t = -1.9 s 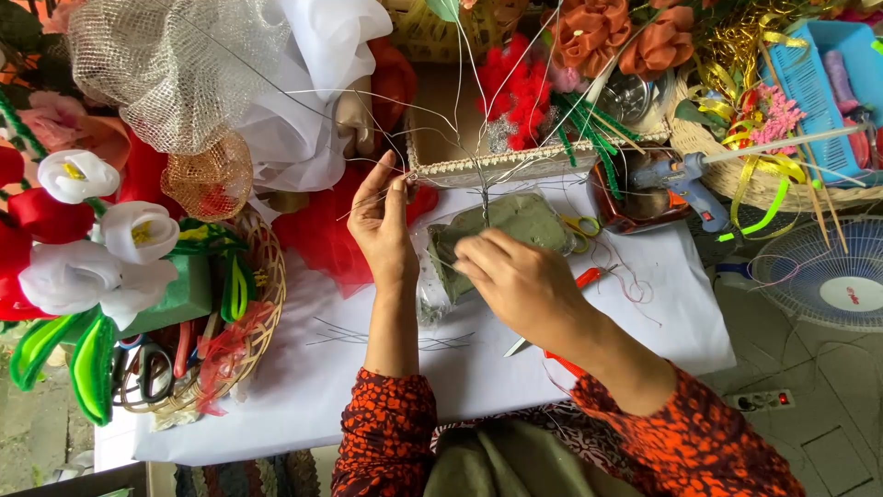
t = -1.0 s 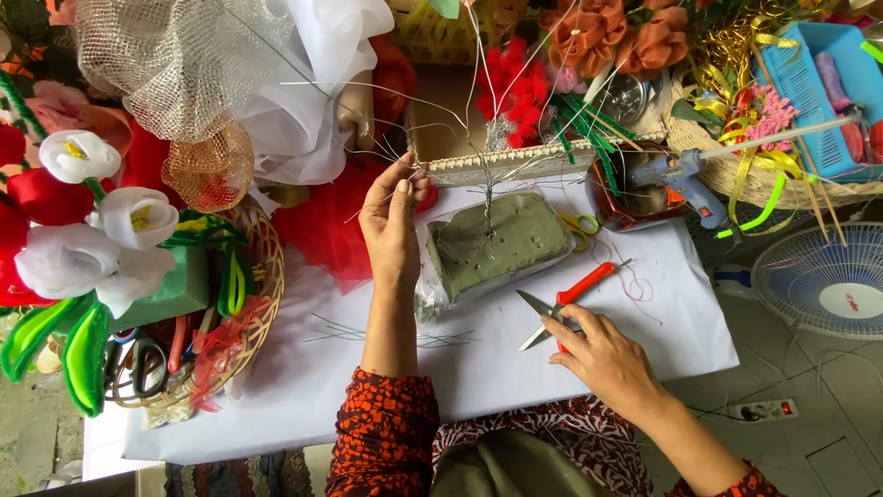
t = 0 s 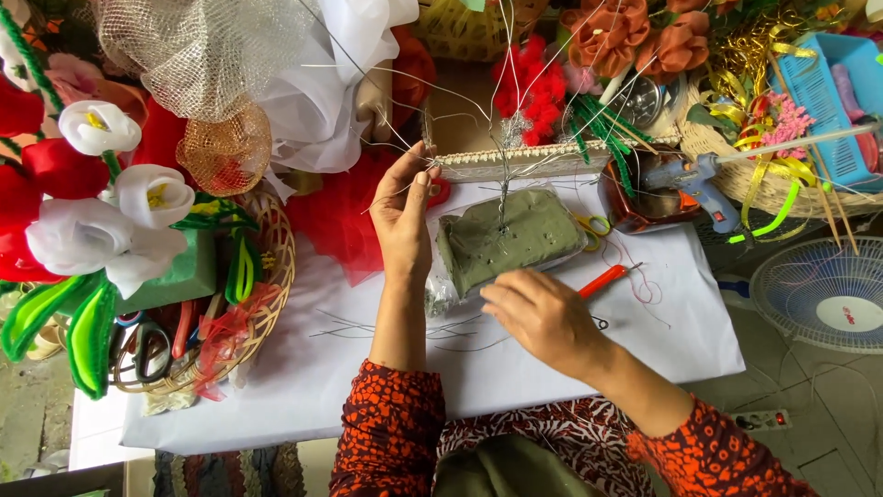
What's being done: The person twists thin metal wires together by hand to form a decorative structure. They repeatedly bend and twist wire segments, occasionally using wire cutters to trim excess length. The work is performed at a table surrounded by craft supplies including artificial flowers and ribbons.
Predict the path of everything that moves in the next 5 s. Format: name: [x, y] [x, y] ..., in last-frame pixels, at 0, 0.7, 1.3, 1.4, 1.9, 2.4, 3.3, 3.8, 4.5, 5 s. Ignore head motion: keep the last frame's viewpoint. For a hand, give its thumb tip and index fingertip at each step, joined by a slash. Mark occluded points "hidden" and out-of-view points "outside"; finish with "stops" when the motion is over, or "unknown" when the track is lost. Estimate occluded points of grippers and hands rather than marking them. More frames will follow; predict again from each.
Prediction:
short thin wire piece: [472, 347] [492, 342] stops
left hand: [422, 172]/[415, 145] [422, 173]/[417, 149] [423, 176]/[412, 149] [425, 176]/[413, 149] [433, 176]/[418, 152] [424, 175]/[413, 163] [423, 178]/[409, 152] [434, 181]/[430, 166] [429, 172]/[421, 151] [428, 173]/[422, 164]
right hand: [488, 308]/[482, 290] [582, 354]/[580, 326] [513, 248]/[509, 227] [488, 211]/[482, 197] [433, 154]/[439, 152] [427, 144]/[441, 147] [433, 149]/[436, 148] [419, 156]/[430, 159] [451, 153]/[439, 152] [447, 147]/[438, 141]

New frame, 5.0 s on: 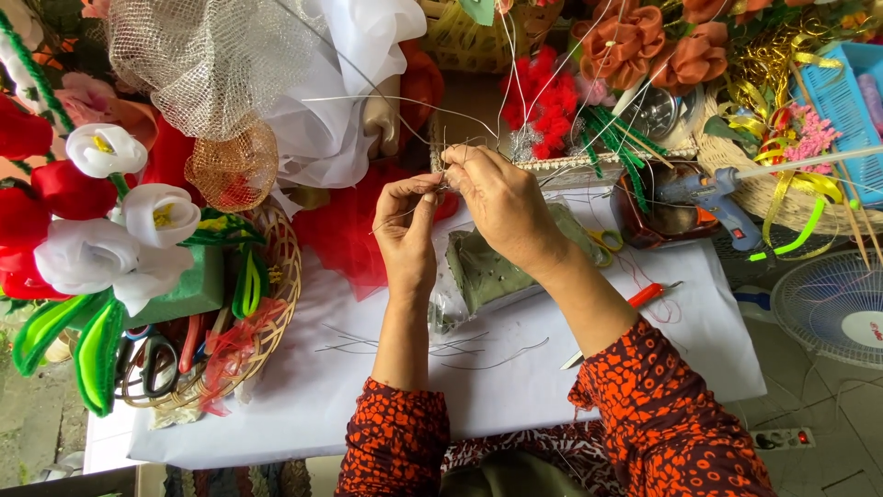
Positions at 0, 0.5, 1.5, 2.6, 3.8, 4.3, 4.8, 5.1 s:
left hand: [432, 190]/[426, 181] [435, 197]/[441, 171] [433, 201]/[429, 191] [427, 190]/[423, 175] [428, 200]/[439, 188] stops
right hand: [451, 165]/[442, 160] [449, 165]/[443, 166] [444, 191]/[437, 182] [443, 188]/[449, 187] [445, 198]/[445, 189] [450, 200]/[444, 202] stops

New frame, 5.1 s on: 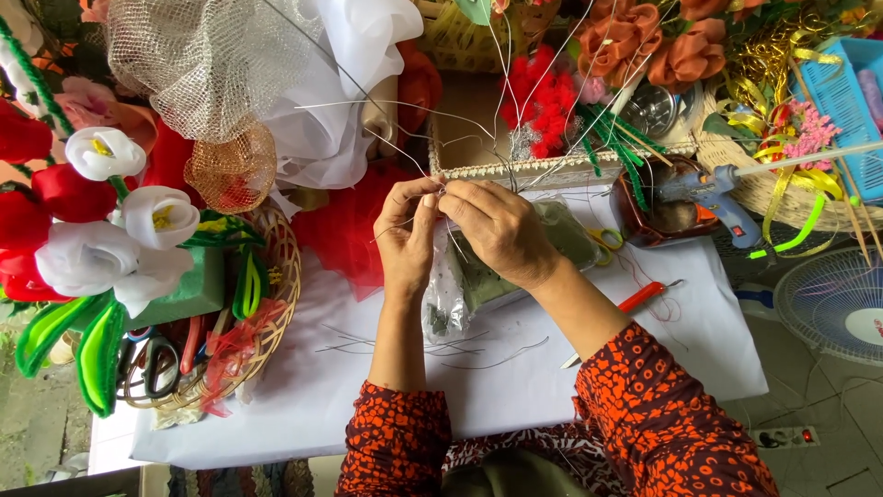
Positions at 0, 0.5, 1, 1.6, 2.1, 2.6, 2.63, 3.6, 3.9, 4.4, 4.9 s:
right hand: [447, 200]/[437, 201] [448, 187]/[454, 185] [458, 180]/[468, 183] [449, 195]/[454, 206] [451, 193]/[450, 195] [459, 180]/[464, 183] [458, 180]/[464, 183] [468, 175]/[475, 185] [475, 178]/[481, 192] [474, 183]/[474, 196] [477, 199]/[468, 202]

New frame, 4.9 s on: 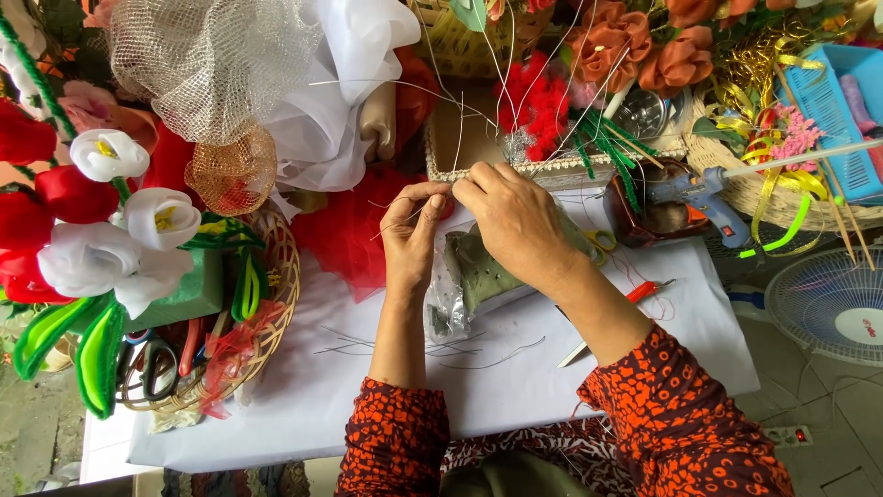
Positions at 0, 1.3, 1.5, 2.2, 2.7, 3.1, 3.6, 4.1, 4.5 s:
left hand: [445, 193]/[449, 186] [448, 206]/[441, 198] [448, 205]/[438, 198] [414, 223]/[404, 215] [410, 231]/[409, 228] [415, 230]/[412, 226] [432, 226]/[429, 222] [440, 226]/[436, 224] [438, 221]/[440, 217]
right hand: [477, 200]/[468, 202] [457, 201]/[458, 194] [462, 199]/[458, 192] [465, 202]/[454, 191] [466, 206]/[454, 197] [466, 207]/[449, 192] [436, 231]/[444, 196] [443, 226]/[440, 196] [441, 222]/[437, 187]

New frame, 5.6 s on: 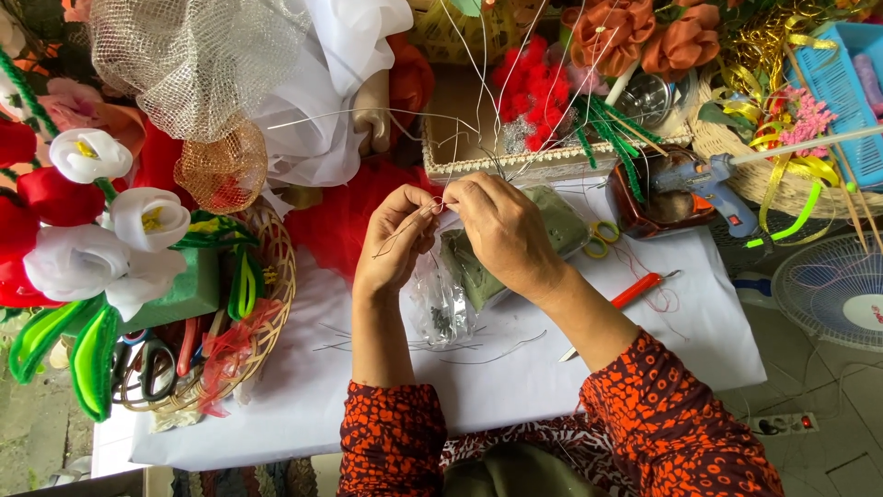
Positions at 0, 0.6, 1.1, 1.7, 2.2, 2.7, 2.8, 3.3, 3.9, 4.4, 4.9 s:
left hand: [431, 210]/[436, 208] [436, 218]/[438, 211] [439, 213]/[441, 205] [425, 195]/[433, 196] [432, 198]/[440, 196] [447, 203]/[447, 200] [450, 202]/[446, 200] [451, 201]/[445, 201] [452, 202]/[448, 202] [449, 202]/[449, 202] [458, 204]/[456, 206]
right hand: [452, 195]/[448, 199] [444, 206]/[444, 207] [446, 207]/[442, 211] [437, 204]/[445, 214] [440, 212]/[443, 217] [436, 223]/[442, 228] [436, 227]/[442, 232] [430, 254]/[435, 259] [424, 271]/[433, 270] [426, 285]/[432, 283] [458, 286]/[458, 262]

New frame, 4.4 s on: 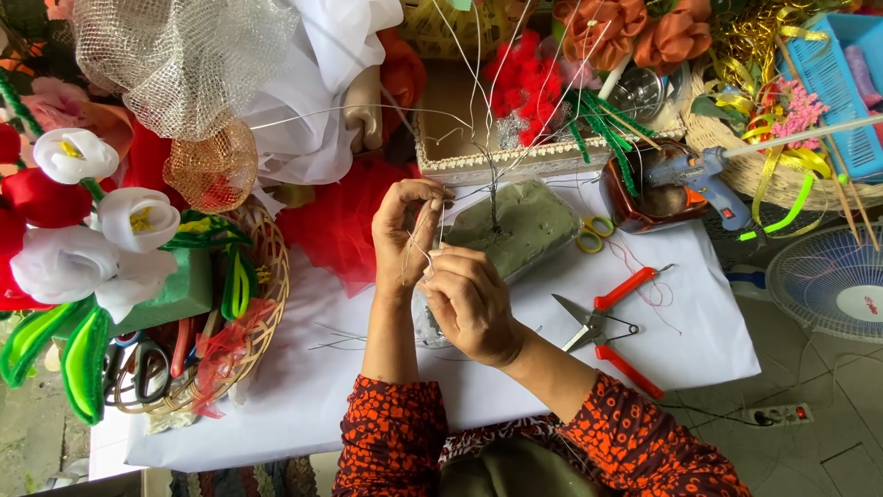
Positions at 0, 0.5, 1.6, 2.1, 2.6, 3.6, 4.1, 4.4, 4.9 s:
green floral foam block in plastic wrap: [509, 233] [509, 233] [511, 240] [505, 237] [533, 236] stops
left hand: [441, 199]/[441, 199] [450, 201]/[448, 202] [438, 199]/[434, 189] [426, 189]/[419, 189] [425, 196]/[427, 199] [408, 197]/[418, 205] [364, 224]/[372, 203] [375, 227]/[363, 218] [368, 229]/[354, 225]
right hand: [418, 282]/[425, 281] [450, 283]/[450, 260] [514, 268]/[515, 206] [484, 275]/[510, 219] [459, 209]/[455, 181] [435, 194]/[437, 172] [428, 186]/[436, 184] stops

